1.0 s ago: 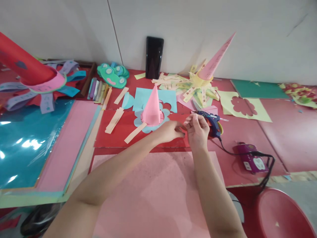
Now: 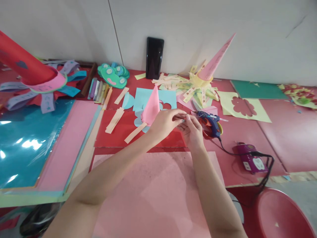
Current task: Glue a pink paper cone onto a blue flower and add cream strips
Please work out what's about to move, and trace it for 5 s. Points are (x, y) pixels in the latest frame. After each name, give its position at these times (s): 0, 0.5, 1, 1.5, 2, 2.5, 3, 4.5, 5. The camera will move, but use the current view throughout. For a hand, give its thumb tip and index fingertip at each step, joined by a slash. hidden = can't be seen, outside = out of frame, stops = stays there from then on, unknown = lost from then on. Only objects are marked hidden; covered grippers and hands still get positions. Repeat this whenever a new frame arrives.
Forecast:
cream paper strip: (116, 119) (116, 119) (116, 119) (116, 119) (117, 116) (117, 111) (128, 112) (158, 142) (153, 140)
left hand: (182, 121)/(190, 116) (182, 118)/(185, 118) (124, 143)/(125, 148) (98, 116)/(104, 111) (115, 119)/(113, 115) (115, 114)/(114, 114) (130, 114)/(125, 110) (160, 157)/(149, 161) (144, 127)/(140, 132)
right hand: (186, 117)/(184, 117) (197, 113)/(192, 113) (195, 114)/(192, 115) (192, 116)/(188, 117) (187, 117)/(184, 118) (186, 117)/(184, 119) (179, 121)/(176, 123) (157, 130)/(159, 125) (209, 116)/(207, 118)

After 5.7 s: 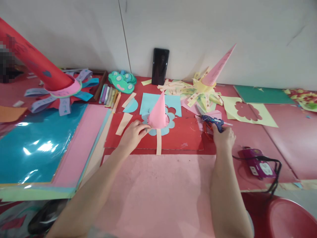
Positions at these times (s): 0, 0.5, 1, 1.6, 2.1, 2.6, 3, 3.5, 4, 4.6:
cream paper strip: (159, 141) (159, 141) (159, 141) (159, 143) (160, 143) (151, 129) stops
blue hot glue gun: (215, 122) (223, 118) (205, 114) (179, 126) (186, 121) (181, 124) (177, 126) (174, 129) stops
left hand: (147, 130)/(151, 128) (147, 129)/(150, 127) (148, 130)/(149, 128) (154, 142)/(162, 141) (158, 147)/(163, 143) (151, 128)/(152, 128) (147, 129)/(147, 131) stops
right hand: (213, 125)/(218, 128) (223, 122)/(225, 127) (204, 120)/(206, 121) (184, 130)/(185, 130) (190, 124)/(189, 126) unknown

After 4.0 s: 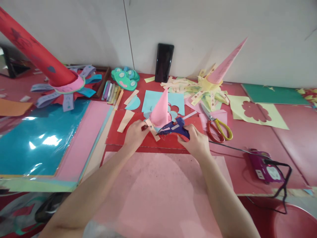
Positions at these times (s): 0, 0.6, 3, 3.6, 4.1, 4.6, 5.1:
cream paper strip: (153, 130) (152, 130) (152, 129) (163, 134) (166, 136) (168, 137) (165, 140)
blue hot glue gun: (176, 128) (176, 130) (223, 120) stops
left hand: (149, 127)/(146, 131) (149, 127)/(147, 131) (153, 130)/(154, 130) (157, 137)/(164, 139) (145, 125)/(148, 122) (149, 126)/(151, 125) (154, 130)/(155, 130)
right hand: (180, 134)/(182, 129) (182, 134)/(182, 129) (201, 114)/(193, 119) (165, 130)/(164, 136) (168, 132)/(166, 137) (170, 134)/(170, 139) (166, 136)/(165, 142)

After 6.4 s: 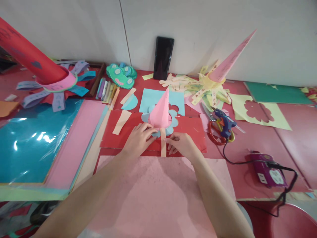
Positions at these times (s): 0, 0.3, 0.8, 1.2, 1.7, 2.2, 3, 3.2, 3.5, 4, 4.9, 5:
left hand: (156, 135)/(157, 132) (156, 136)/(157, 132) (156, 136)/(157, 132) (155, 136)/(157, 132) (155, 136)/(157, 132) (156, 135)/(157, 132) (159, 139)/(160, 130) stops
right hand: (163, 138)/(168, 144) (169, 131)/(169, 135) (170, 132)/(164, 131) (170, 132)/(164, 133) (170, 134)/(166, 137) (170, 134)/(165, 136) (170, 130)/(167, 137) (170, 131)/(166, 138) (169, 131)/(165, 136) (169, 134)/(167, 139) (170, 133)/(168, 142) (169, 133)/(168, 141)

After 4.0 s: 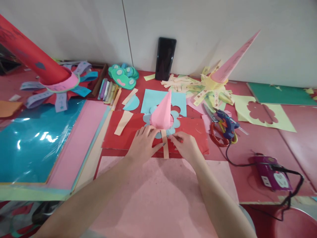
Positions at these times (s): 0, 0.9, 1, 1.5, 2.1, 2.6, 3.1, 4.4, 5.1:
right hand: (171, 135)/(168, 140) (171, 134)/(170, 143) (171, 134)/(170, 142) (167, 135)/(174, 135) (168, 135)/(174, 135) (168, 136)/(174, 136) (168, 135)/(174, 136) (169, 128)/(176, 132) (166, 131)/(169, 133)

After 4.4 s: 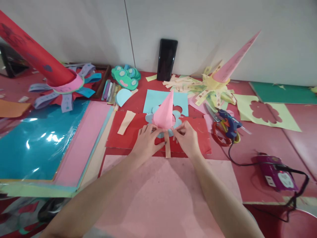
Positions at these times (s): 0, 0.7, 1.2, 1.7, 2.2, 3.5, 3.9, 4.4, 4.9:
left hand: (163, 141)/(164, 132) (163, 140)/(163, 131) (163, 140)/(163, 132) (163, 140)/(162, 131) (164, 140)/(165, 132) (163, 140)/(164, 131) (163, 140)/(164, 131) (165, 142)/(168, 138) (167, 146)/(168, 137)
right hand: (171, 128)/(179, 132) (168, 131)/(172, 133) (167, 133)/(173, 137) (167, 131)/(171, 133) stops

